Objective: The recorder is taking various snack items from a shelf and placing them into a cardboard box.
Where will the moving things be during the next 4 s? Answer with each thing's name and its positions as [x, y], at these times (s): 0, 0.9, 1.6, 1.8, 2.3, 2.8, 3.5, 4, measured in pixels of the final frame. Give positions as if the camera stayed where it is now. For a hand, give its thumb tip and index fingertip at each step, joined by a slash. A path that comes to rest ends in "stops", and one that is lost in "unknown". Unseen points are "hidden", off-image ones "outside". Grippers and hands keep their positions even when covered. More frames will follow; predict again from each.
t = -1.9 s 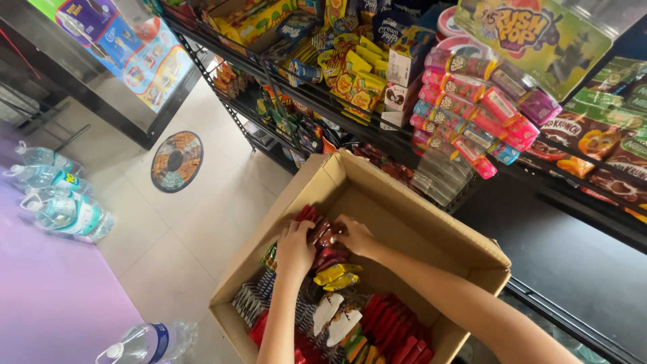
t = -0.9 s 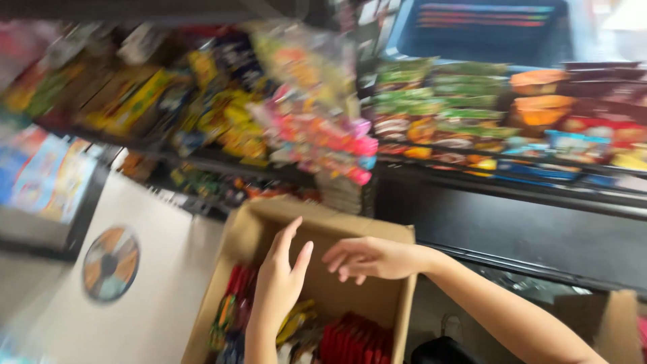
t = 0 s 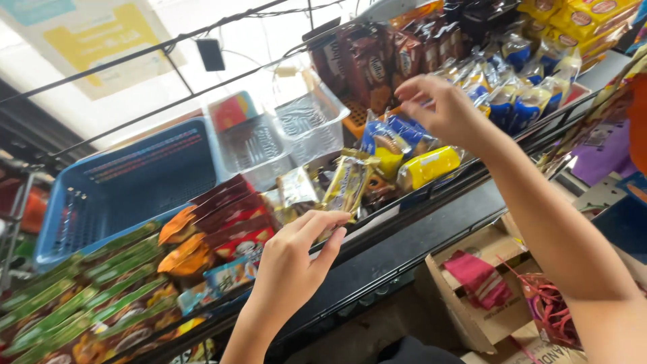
brown Malkist cracker pack: [372, 69] [372, 69] [373, 77] [379, 76] [367, 114] [191, 330] outside outside
brown Malkist cracker pack: [406, 61] [410, 52] [392, 76] [397, 75] [397, 105] [211, 326] outside outside
left hand: [339, 232]/[341, 219] [374, 160]/[376, 152] [368, 163]/[371, 156] [377, 159]/[380, 153] [345, 152]/[327, 112] [218, 312]/[233, 297] outside outside
right hand: [405, 107]/[398, 94] [411, 13]/[408, 3] [395, 85]/[378, 54] [396, 80]/[388, 57] [395, 89]/[390, 44] [233, 287]/[222, 259] outside outside

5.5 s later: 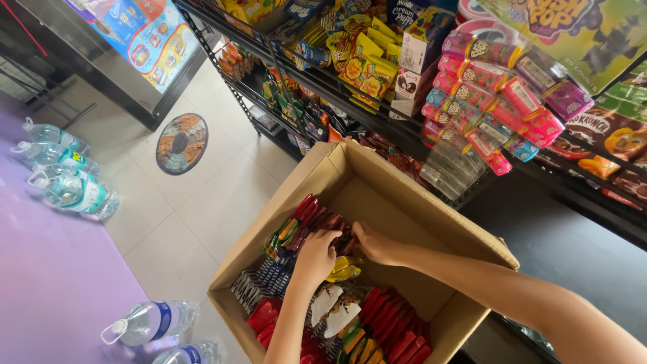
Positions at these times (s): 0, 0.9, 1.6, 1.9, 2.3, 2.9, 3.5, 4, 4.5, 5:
left hand: [332, 248]/[338, 232] [351, 280]/[348, 258] [349, 271]/[342, 262] [361, 271]/[359, 270] [350, 268]/[350, 263] [592, 318]/[590, 309] outside outside outside outside
right hand: [355, 244]/[355, 234] [354, 253]/[350, 227] [369, 255]/[366, 245] [393, 262]/[383, 242] [410, 278]/[400, 258] outside outside outside unknown

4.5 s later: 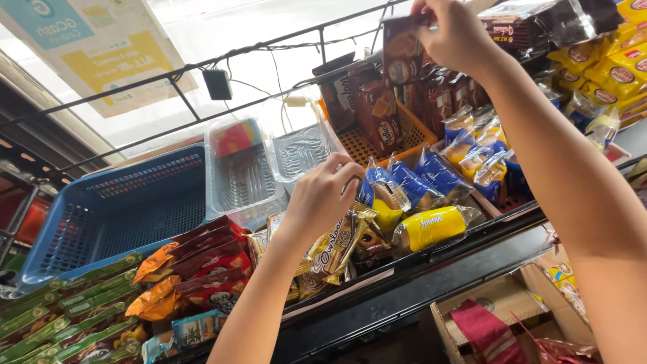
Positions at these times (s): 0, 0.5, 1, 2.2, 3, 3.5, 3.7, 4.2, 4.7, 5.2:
brown Malkist cracker pack: [379, 116] [379, 116] [381, 120] outside outside outside outside outside outside outside
brown Malkist cracker pack: [403, 56] [394, 119] [393, 119] outside outside outside outside outside outside outside
left hand: [355, 182]/[358, 175] [357, 192]/[357, 185] [357, 188]/[357, 181] outside outside outside outside outside outside outside
right hand: [414, 28]/[417, 19] [396, 110]/[379, 84] [398, 116]/[393, 89] outside outside outside outside outside outside outside

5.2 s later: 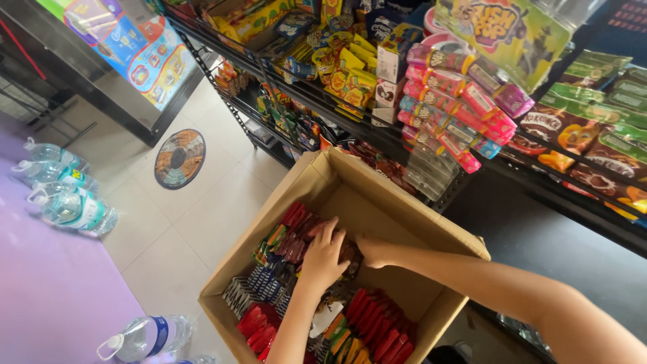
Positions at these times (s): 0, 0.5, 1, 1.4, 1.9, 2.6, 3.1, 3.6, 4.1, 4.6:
left hand: [347, 262]/[344, 230] [472, 244]/[490, 215] outside outside outside outside outside outside outside outside
right hand: [360, 264]/[350, 245] [503, 320]/[468, 279] outside outside outside unknown

